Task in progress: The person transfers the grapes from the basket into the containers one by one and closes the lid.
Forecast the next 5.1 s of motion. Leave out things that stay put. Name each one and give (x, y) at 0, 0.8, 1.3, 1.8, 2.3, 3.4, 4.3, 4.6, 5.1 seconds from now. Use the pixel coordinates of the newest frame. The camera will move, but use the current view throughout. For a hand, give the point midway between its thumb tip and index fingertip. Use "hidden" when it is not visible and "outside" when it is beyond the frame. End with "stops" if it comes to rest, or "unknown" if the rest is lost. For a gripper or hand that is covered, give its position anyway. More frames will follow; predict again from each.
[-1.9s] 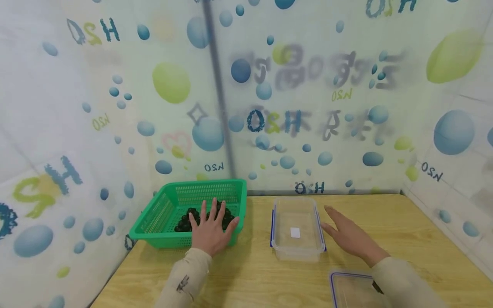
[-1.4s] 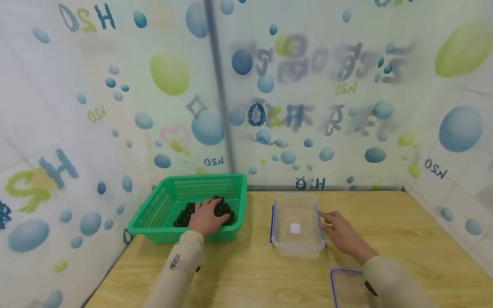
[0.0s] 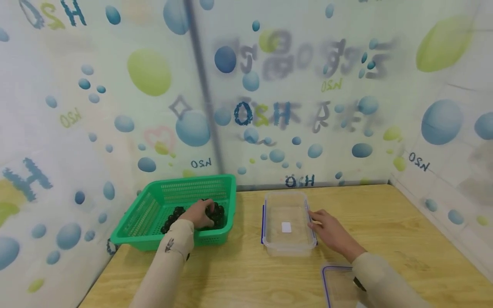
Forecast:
bunch of dark grapes: (216, 215) (275, 191) (292, 208) (291, 212) (293, 213) (291, 213) (284, 208) stops
left hand: (209, 218) (265, 201) (285, 217) (285, 223) (285, 223) (286, 222) (189, 189) (168, 209) (175, 217)

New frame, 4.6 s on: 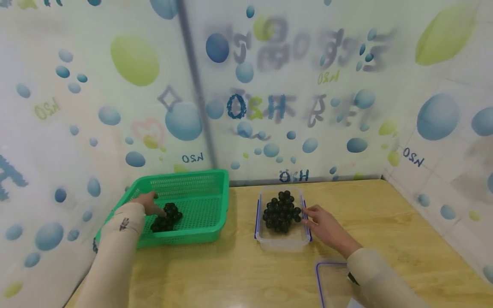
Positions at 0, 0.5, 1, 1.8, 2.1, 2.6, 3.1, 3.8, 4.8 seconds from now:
bunch of dark grapes: (167, 217) (171, 214) (172, 216) (169, 211) (166, 192) (197, 171) (255, 186) (277, 216) (290, 225)
left hand: (158, 207) (166, 215) (164, 214) (164, 205) (159, 186) (191, 164) (251, 180) (276, 206) (290, 225)

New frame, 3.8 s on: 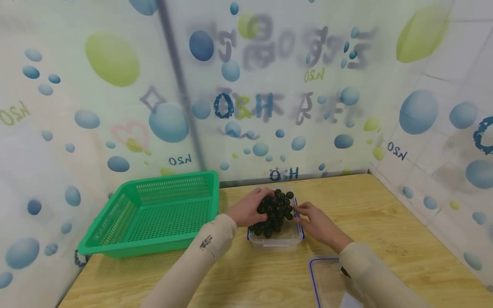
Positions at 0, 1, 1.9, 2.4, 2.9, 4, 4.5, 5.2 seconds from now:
bunch of dark grapes: (270, 216) (282, 225) (283, 226) (284, 227) (285, 227) (275, 223) stops
clear plastic lid with blue rim: (343, 291) (343, 291) (343, 291) (343, 291) (343, 291) (343, 291) (346, 290) (334, 251)
left hand: (268, 206) (282, 224) (286, 223) (284, 219) (287, 221) (303, 297) (308, 306) (292, 242)

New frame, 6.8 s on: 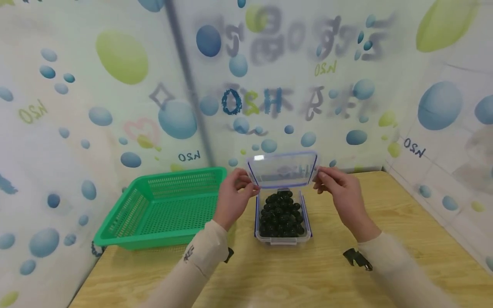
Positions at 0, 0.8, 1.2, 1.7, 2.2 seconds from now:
clear plastic lid with blue rim: (283, 169) (282, 205) (283, 208) (282, 209) hidden
left hand: (249, 181) (256, 201) (256, 203) (251, 209) unknown
right hand: (312, 173) (298, 200) (298, 204) (302, 205) unknown

